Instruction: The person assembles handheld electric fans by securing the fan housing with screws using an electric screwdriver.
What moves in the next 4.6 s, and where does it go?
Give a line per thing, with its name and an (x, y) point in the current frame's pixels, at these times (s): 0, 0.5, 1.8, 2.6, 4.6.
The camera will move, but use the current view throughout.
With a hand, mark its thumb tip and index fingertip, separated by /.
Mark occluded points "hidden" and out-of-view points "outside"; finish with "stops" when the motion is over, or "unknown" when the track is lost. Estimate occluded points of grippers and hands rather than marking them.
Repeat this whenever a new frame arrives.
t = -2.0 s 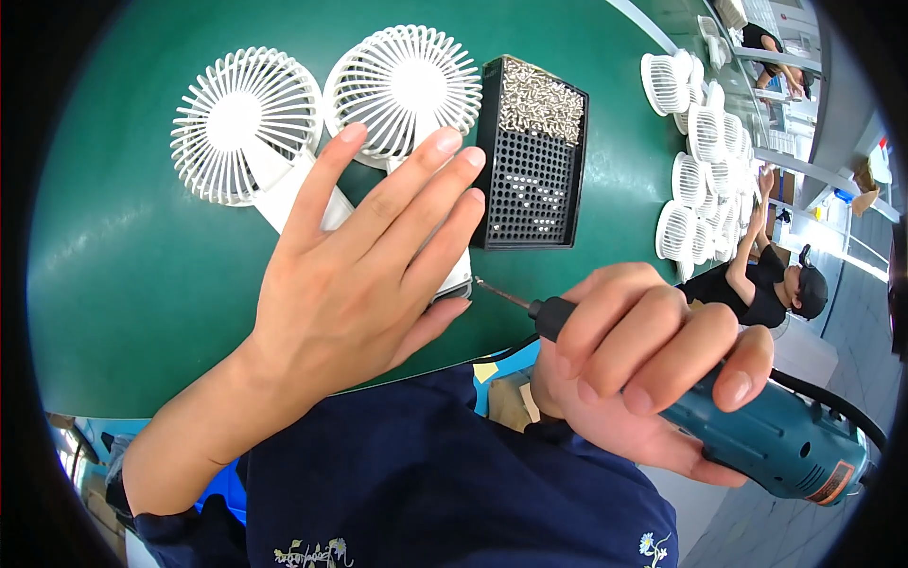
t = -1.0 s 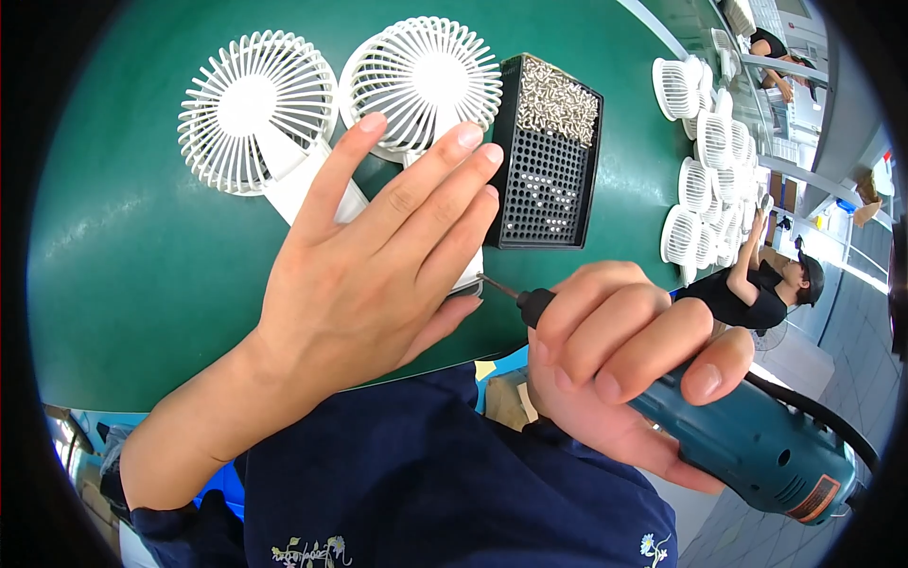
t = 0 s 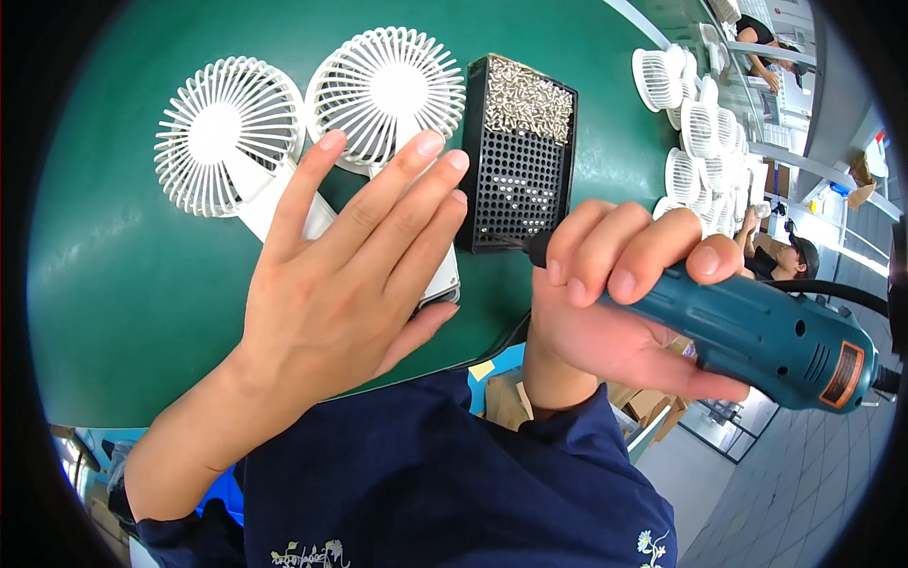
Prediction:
teal electric screwdriver: (717, 319) (714, 293) (655, 449) (639, 461) (684, 406)
white handheld fan: (250, 175) (250, 175) (250, 175) (250, 175) (310, 169)
white handheld fan: (407, 132) (405, 130) (427, 131) (430, 130) (445, 128)
left hand: (432, 300)/(440, 202) (432, 297)/(438, 203) (446, 288)/(444, 203) (443, 291)/(441, 203) (347, 282)/(444, 207)

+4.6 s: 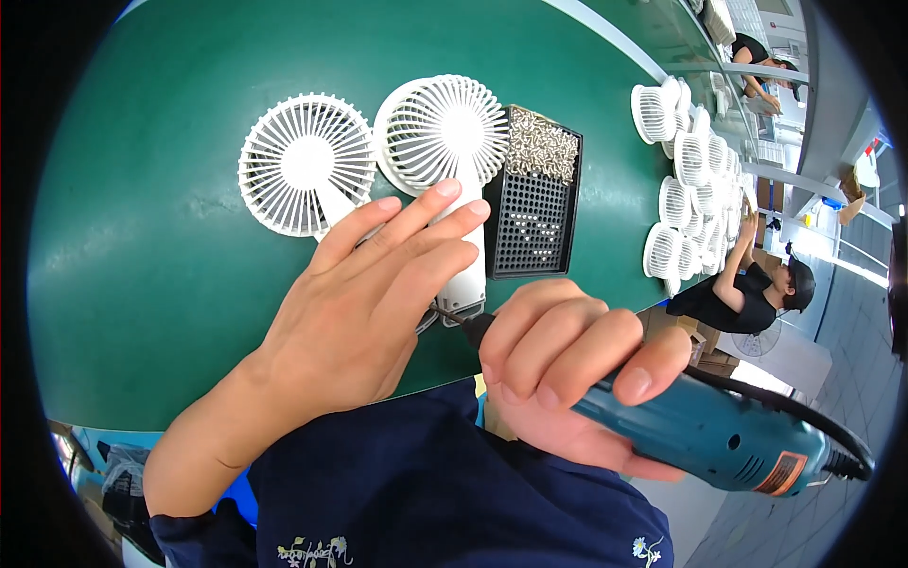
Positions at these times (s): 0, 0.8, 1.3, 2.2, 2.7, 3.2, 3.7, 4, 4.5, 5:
teal electric screwdriver: (660, 412) (703, 337) (702, 329) (702, 316) (696, 364) (646, 458) (612, 472) (658, 449) (642, 329) (584, 346)
white handheld fan: (463, 173) (463, 173) (463, 173) (463, 173) (463, 173) (463, 173) (463, 173) (463, 173) (441, 190) hidden
left hand: (370, 307)/(460, 245) (375, 305)/(446, 250) (368, 303)/(441, 252) unknown
right hand: (682, 486)/(649, 385) (717, 403)/(715, 298) unknown

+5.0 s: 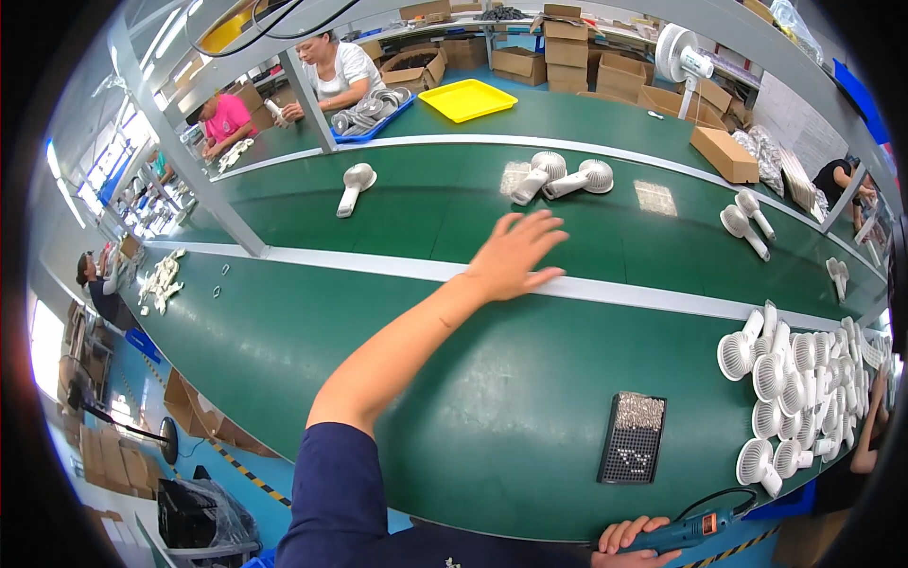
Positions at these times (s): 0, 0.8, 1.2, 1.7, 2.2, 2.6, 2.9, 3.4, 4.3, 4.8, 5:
teal electric screwdriver: (670, 537) (656, 521) (665, 535) (741, 527) (727, 483) (715, 473) (711, 479) (718, 467) (710, 479) stops
white handheld fan: (353, 186) (356, 192) (394, 241) (510, 405) (549, 416) (537, 415) (544, 412) (543, 412) (545, 413) (571, 418) (577, 426)
left hand: (556, 270)/(560, 232) (371, 215)/(365, 209) (395, 281)/(406, 263) (501, 479)/(516, 447) (547, 491)/(573, 448) (543, 493)/(572, 444) (537, 484)/(568, 441) (541, 488)/(559, 456) (546, 485)/(562, 453) (549, 491)/(580, 449) (550, 497)/(587, 458)
right hand: (682, 557)/(649, 522) (662, 538)/(625, 515) (674, 552)/(642, 526) (746, 558)/(743, 503) (737, 530)/(715, 458) (728, 521)/(702, 450) (723, 526)/(700, 456) (743, 508)/(708, 443) (730, 524)/(697, 452) (724, 532)/(689, 447) (724, 529)/(687, 449)

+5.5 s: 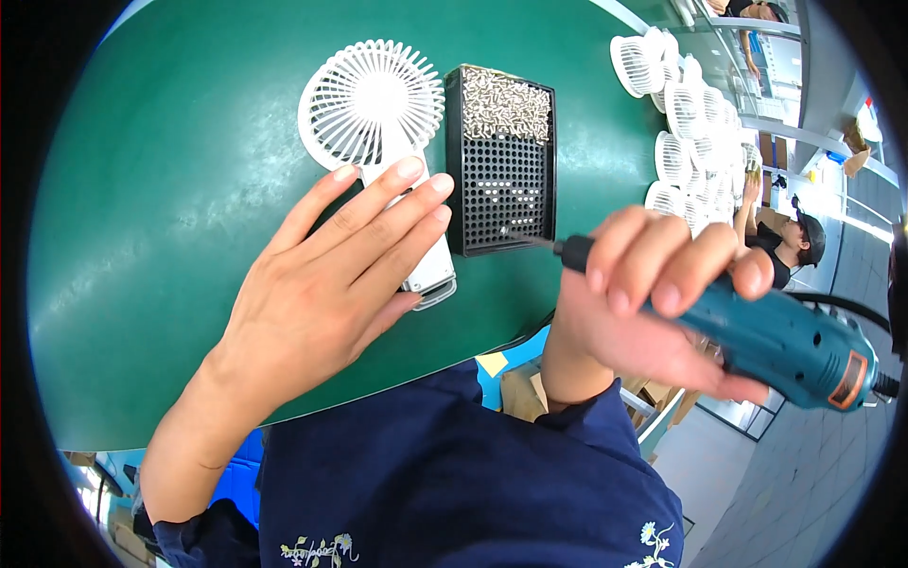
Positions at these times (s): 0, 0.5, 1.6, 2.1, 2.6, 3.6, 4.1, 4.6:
teal electric screwdriver: (731, 324) (684, 381) (716, 270) (715, 258) (713, 277) (750, 318) (661, 428) (681, 407)
right hand: (757, 419)/(764, 278) (706, 467)/(686, 339) (736, 353)/(724, 219) (736, 336)/(724, 208) (731, 367)/(716, 223) (762, 397)/(776, 268) (672, 514)/(657, 379) (696, 474)/(677, 363)

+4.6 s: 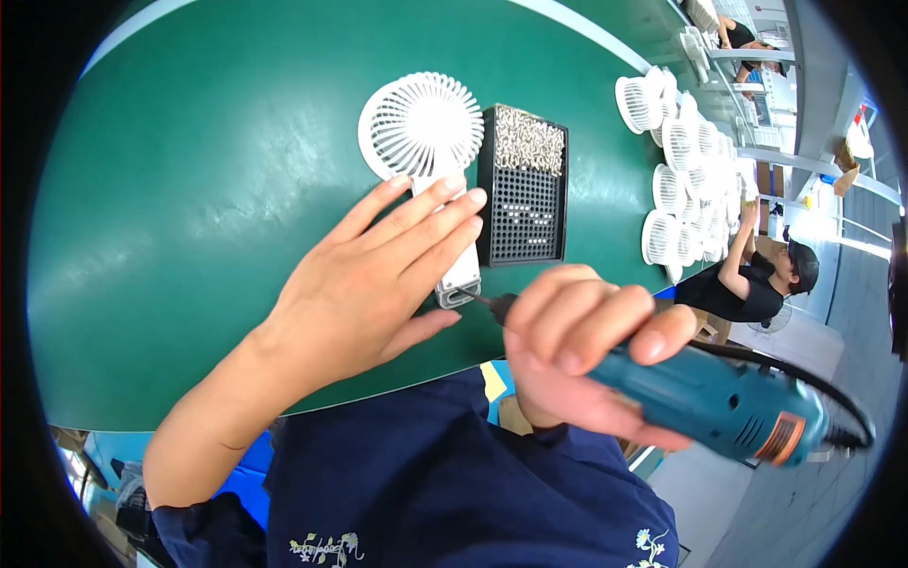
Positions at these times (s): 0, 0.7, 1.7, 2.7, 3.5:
teal electric screwdriver: (674, 386) (579, 300) (580, 265) (582, 275) (628, 269)
white handheld fan: (441, 160) outside stops
left hand: (439, 312)/(474, 221) outside (385, 43)/(393, 8) (399, 51)/(406, 11) (440, 58)/(438, 22)
right hand: (692, 453)/(667, 343) (595, 324)/(547, 288) (597, 285)/(549, 256) (601, 294)/(556, 264) (633, 290)/(589, 261)

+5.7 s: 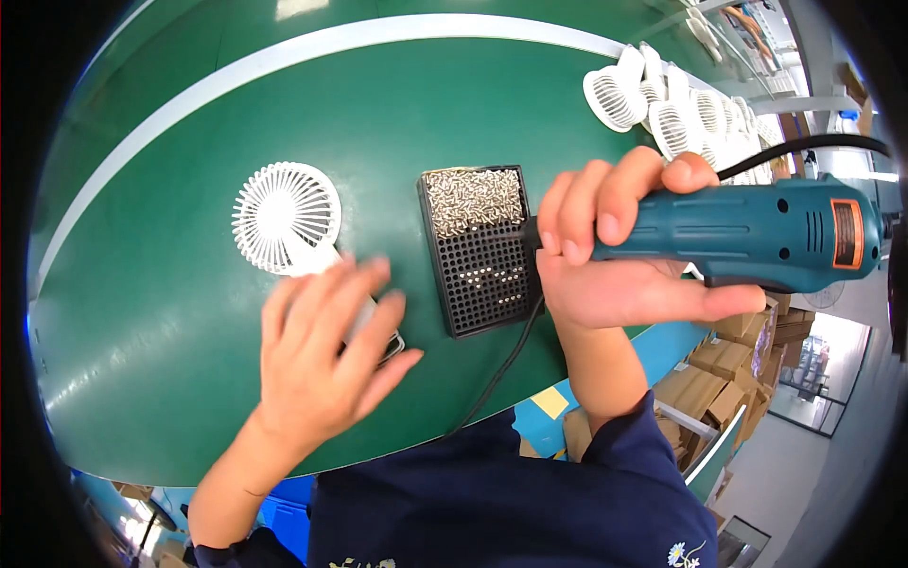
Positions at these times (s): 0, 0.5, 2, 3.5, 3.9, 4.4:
teal electric screwdriver: (709, 230) (676, 204) (618, 350) (667, 309) (676, 399) (513, 481)
white handheld fan: (301, 248) (269, 211) (241, 246) (238, 258) (243, 269) (258, 274)
left hand: (395, 350)/(374, 300) (408, 333)/(380, 234) (420, 327)/(379, 227) (408, 331)/(368, 219) (416, 325)/(376, 217) (418, 321)/(381, 222)
right hand: (757, 329)/(689, 159) (747, 306)/(626, 132) (688, 454)/(546, 298) (700, 409)/(591, 254) (728, 496)/(675, 343) (567, 567)/(443, 421)

